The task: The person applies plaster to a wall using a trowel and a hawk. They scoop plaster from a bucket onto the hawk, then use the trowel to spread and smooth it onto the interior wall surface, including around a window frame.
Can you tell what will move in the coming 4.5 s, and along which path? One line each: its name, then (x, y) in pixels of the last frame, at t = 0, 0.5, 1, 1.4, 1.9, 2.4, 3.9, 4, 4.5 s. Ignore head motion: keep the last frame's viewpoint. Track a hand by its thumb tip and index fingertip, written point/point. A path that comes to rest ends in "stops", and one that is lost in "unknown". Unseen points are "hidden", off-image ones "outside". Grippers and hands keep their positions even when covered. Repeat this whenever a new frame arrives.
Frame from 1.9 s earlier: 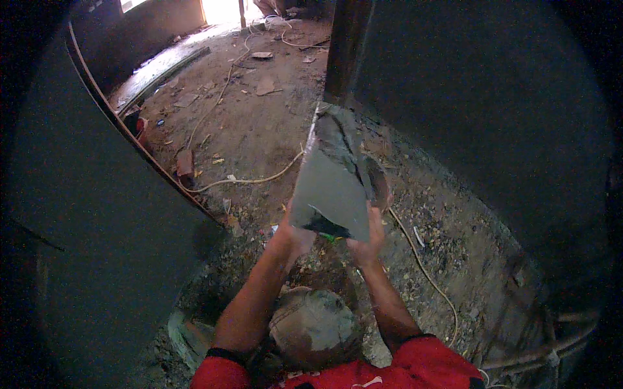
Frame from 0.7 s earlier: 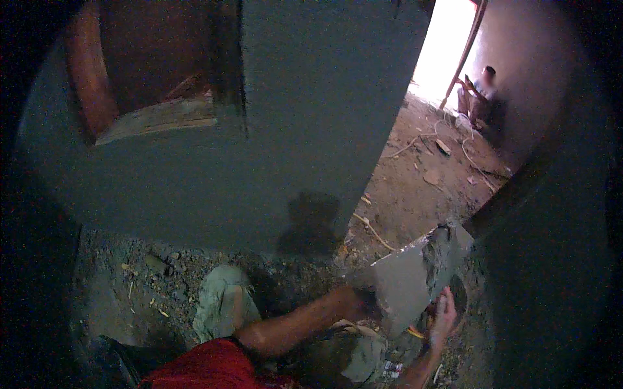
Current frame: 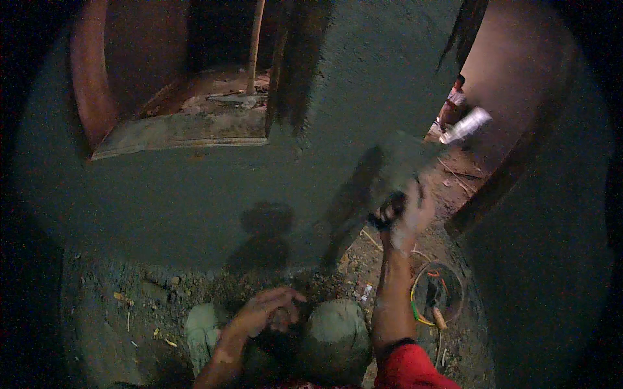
large rectangular plastering trowel: (419, 167) (508, 53) (403, 121) (492, 28) (483, 26) (466, 8) (386, 113) (458, 49) (385, 85)
left hand: (289, 295)/(301, 299) (272, 283)/(281, 285) (184, 175)/(201, 169) (186, 192)/(200, 186) (181, 201)/(196, 194) (199, 186)/(212, 180) (196, 181)/(209, 175) (196, 183)/(212, 176) (189, 185)/(207, 178)
right hand: (409, 182)/(409, 175) (498, 73)/(501, 79) (410, 145)/(426, 137) (492, 31)/(493, 44) (479, 44)/(489, 49) (461, 12)/(474, 33) (392, 132)/(412, 130) (451, 69)/(468, 79) (374, 130)/(383, 129)

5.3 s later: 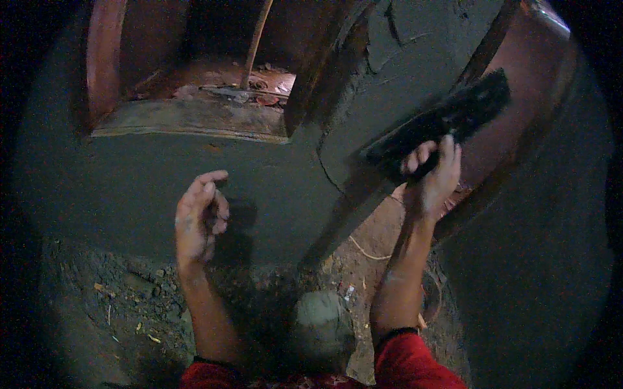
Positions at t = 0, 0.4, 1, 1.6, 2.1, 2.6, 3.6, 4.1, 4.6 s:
large rectangular plastering trowel: (438, 124) (435, 93) (371, 102) (412, 117) (387, 157) (364, 156) (378, 178) (402, 126) (364, 182)
left hand: (210, 182)/(222, 177) (203, 185)/(217, 177) (215, 183)/(226, 175) (214, 182)/(225, 176) (218, 167)/(231, 163) (220, 172)/(229, 167) stops
right hand: (447, 135)/(440, 138) (434, 99)/(436, 104) (334, 139)/(343, 141) (419, 124)/(407, 134) (392, 191)/(405, 185) (373, 182)/(388, 170) (379, 204)/(390, 198) (395, 162)/(401, 157) (372, 207)/(384, 201)

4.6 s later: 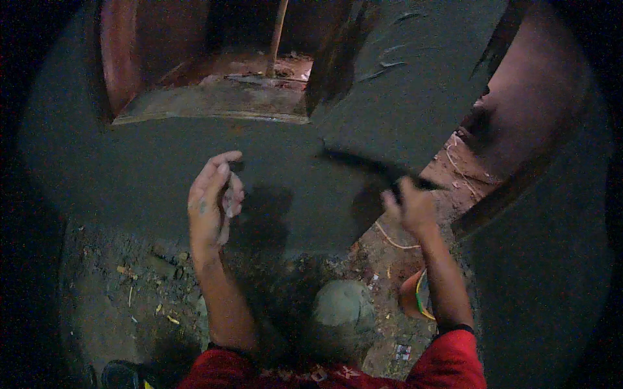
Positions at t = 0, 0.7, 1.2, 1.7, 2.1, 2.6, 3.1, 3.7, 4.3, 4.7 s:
large rectangular plastering trowel: (382, 169) (466, 2) (461, 29) (439, 136) outside hidden (564, 90) (472, 28) (381, 143) outside
left hand: (223, 162)/(237, 156) (241, 165)/(252, 159) (234, 174)/(244, 168) (242, 171)/(253, 168) (245, 168)/(257, 170) (172, 194)/(197, 220) unknown
right hand: (390, 195)/(403, 190) (467, 24)/(478, 23) (477, 42)/(469, 47) (447, 160)/(458, 147) (492, 6)/outside unknown

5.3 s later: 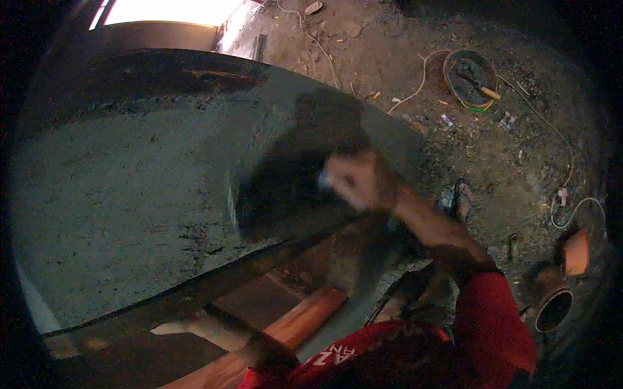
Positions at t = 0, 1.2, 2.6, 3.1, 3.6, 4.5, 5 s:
large rectangular plastering trowel: (292, 194) (325, 126) (49, 162) (146, 131) (109, 222) (55, 124) (64, 225)
left hand: (139, 307)/(133, 290) (155, 308)/(152, 284) (158, 288)/(156, 257) (163, 286)/(166, 264) (164, 293)/(160, 262) (160, 285)/(159, 262) (165, 289)/(172, 256)
right hand: (330, 183)/(330, 178) (348, 133)/(352, 146) (71, 135)/(91, 132) (148, 99)/(180, 122) (118, 197)/(151, 192) (58, 128)/(80, 114) (71, 231)/(82, 201)

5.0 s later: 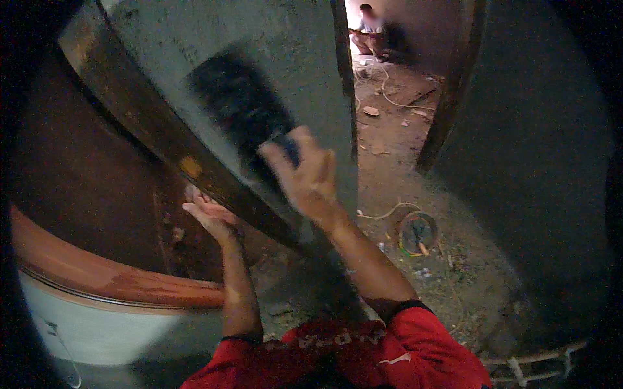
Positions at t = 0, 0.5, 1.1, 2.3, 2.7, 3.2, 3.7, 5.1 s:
large rectangular plastering trowel: (251, 119) (374, 145) (349, 232) (292, 82) (416, 81) (418, 198) (419, 254) (405, 278)
small trowel with wooden handle: (420, 240) (420, 240) (420, 240) (420, 240) (420, 240) (420, 240) (420, 240) (426, 228)
left hand: (183, 206)/(195, 188) (286, 304)/(290, 306) (396, 380)/(396, 382) (377, 360)/(375, 360) (385, 347)/(380, 347) (433, 243)/(440, 242) (432, 263)/(432, 262) (409, 288)/(406, 288)
right hand: (273, 143)/(291, 142) (377, 196)/(381, 196) (350, 241)/(344, 230) (312, 104)/(331, 111) (432, 95)/(425, 96) (427, 203)/(417, 208) (429, 239)/(426, 245) (436, 226)/(437, 225)

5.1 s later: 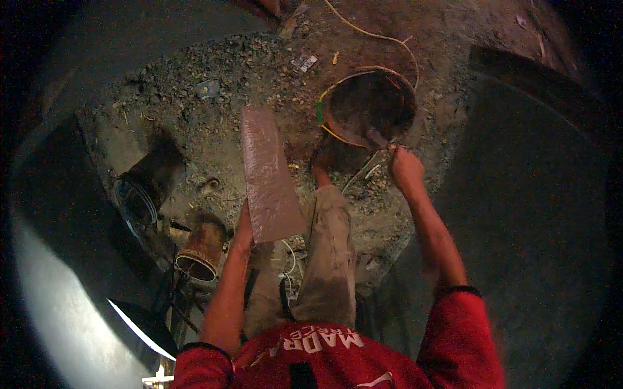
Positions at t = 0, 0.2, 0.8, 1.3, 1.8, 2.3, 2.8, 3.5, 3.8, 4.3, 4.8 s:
large rectangular plastering trowel: (270, 175) (265, 169) (262, 164) (277, 156) (293, 112) (357, 79) (347, 128) (277, 129) (270, 140) (327, 127) (334, 108)
small trowel with wooden handle: (380, 140) (377, 133) (389, 137) (354, 117) (377, 147) (441, 181) (434, 182) (374, 117) (366, 115) (416, 166) (409, 163)
left hand: (256, 201)/(260, 190) (255, 193)/(257, 183) (248, 193)/(249, 180) (259, 175)/(268, 169) (267, 133)/(274, 126) (297, 124)/(302, 114) (298, 149)/(300, 138) (244, 175)/(247, 162) (245, 182)/(246, 170) (297, 150)/(300, 140) (297, 155)/(300, 139)
right hand: (392, 156)/(395, 156) (379, 152)/(384, 154) (386, 150)/(395, 141) (352, 136)/(347, 135) (370, 192)/(375, 177) (404, 197)/(424, 196) (408, 185)/(431, 186) (356, 129)/(361, 132) (361, 138)/(356, 141) (398, 205)/(416, 190) (398, 166)/(413, 151)

